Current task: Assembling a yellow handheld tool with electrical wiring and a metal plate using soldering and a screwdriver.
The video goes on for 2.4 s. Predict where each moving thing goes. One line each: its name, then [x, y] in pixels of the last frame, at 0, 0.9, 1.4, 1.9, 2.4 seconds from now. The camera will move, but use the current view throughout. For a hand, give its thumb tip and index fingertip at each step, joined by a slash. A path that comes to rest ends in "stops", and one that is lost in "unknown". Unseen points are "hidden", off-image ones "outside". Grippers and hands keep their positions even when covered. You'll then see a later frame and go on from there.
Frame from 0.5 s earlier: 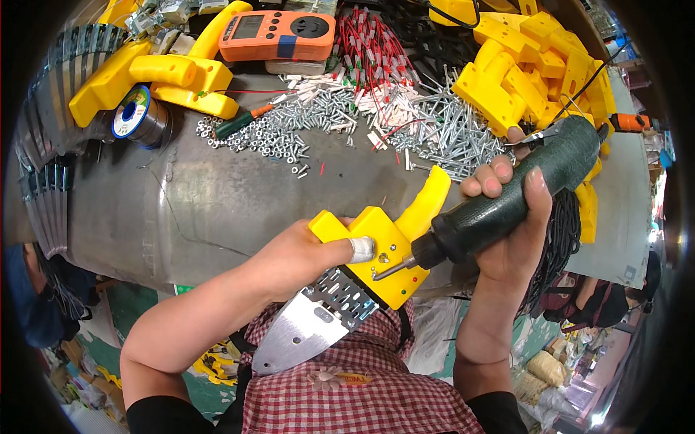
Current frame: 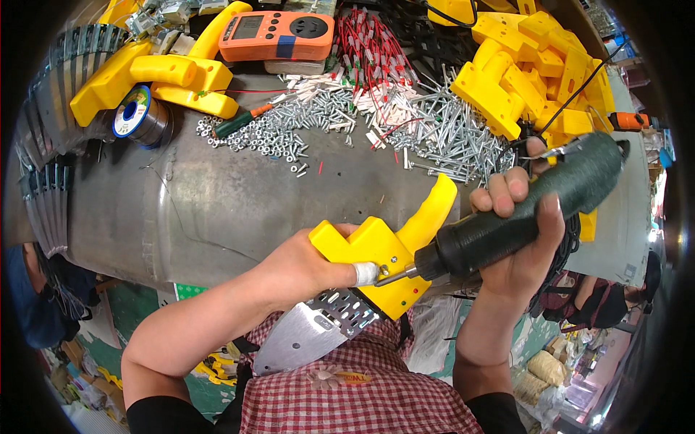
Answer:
dark green electric screwdriver: [523, 214] [543, 263] [539, 269] [544, 279] [544, 276]
left hand: [376, 276]/[377, 247] [369, 261]/[365, 241] [369, 258]/[363, 243] [368, 256]/[362, 245] [370, 254]/[371, 244]
right hand: [558, 200]/[532, 138] [596, 276]/[578, 166] [579, 294]/[577, 171] [581, 320]/[593, 185] [581, 311]/[592, 185]

